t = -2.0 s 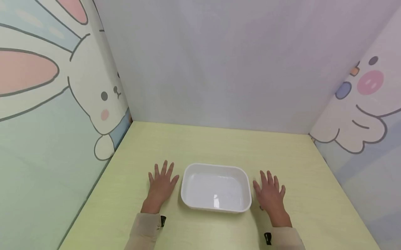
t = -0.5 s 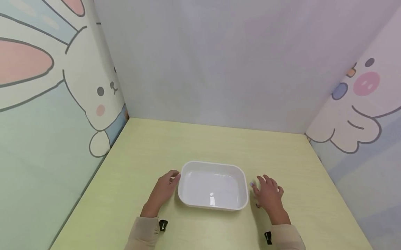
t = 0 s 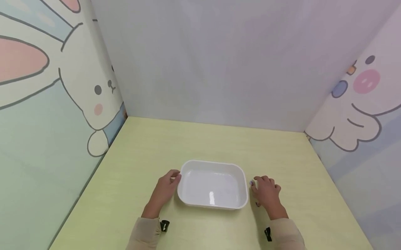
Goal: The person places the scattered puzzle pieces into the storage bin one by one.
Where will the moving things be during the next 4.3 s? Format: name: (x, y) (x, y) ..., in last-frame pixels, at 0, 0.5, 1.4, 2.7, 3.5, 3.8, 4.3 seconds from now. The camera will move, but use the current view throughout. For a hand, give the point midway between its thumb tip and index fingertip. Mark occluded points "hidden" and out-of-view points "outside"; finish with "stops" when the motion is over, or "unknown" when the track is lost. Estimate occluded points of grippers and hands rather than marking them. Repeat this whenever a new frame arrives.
purple and pink puzzle piece: (253, 183) (253, 183) (253, 183) (255, 181) (252, 174) (250, 172) (244, 169)
right hand: (255, 185) (253, 187) (253, 187) (255, 183) (251, 176) (248, 174) (243, 171)

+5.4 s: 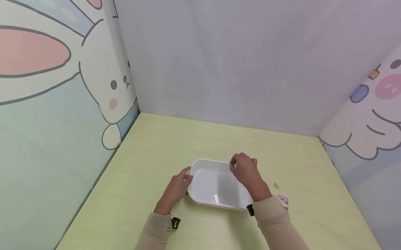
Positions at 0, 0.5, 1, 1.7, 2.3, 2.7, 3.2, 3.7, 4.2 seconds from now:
purple and pink puzzle piece: (233, 164) (221, 164) (212, 165) (204, 170) hidden hidden hidden hidden hidden
right hand: (232, 167) (222, 168) (212, 169) (204, 174) stops

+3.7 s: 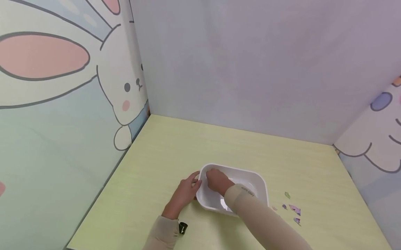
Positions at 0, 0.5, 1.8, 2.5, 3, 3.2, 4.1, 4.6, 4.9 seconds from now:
right hand: (211, 184) (211, 182) (217, 174) (227, 174) (236, 174) (242, 173) (266, 177) (278, 182) (284, 185)

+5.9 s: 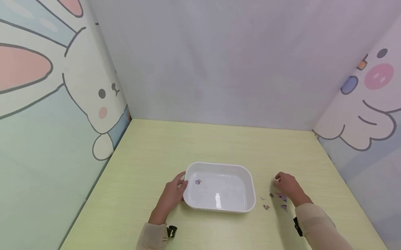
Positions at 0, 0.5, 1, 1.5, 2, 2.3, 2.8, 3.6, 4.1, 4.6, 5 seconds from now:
green puzzle piece: (274, 185) (274, 185) (274, 185) (272, 185) (273, 183) (273, 183) (272, 181) (271, 177) (270, 174) (267, 171) (264, 168)
right hand: (279, 183) (277, 185) (276, 186) (276, 187) (277, 187) (277, 187) (276, 184) (274, 180) (272, 177) (269, 174) (266, 171)

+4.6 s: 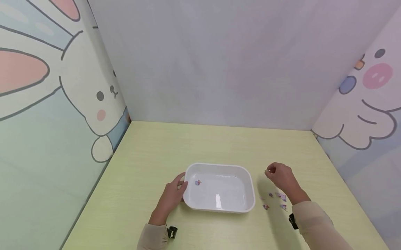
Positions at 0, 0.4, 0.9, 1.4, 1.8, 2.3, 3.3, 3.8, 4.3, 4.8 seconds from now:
green puzzle piece: (268, 172) (265, 169) (261, 166) (257, 164) (250, 163) (243, 163) (228, 164) (221, 167) (216, 173) (215, 176)
right hand: (269, 174) (267, 171) (263, 168) (257, 166) (251, 165) (242, 165) (226, 168) (220, 171) (215, 178) (214, 181)

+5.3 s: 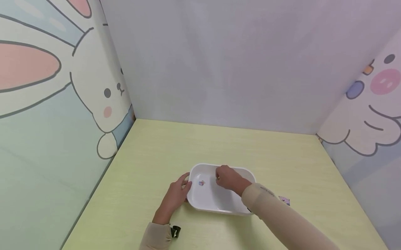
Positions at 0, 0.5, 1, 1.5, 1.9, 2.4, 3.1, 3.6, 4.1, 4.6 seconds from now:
right hand: (218, 183) (217, 185) (216, 186) (214, 186) (214, 187) (215, 186) (215, 182) (214, 178) (219, 173) (225, 165)

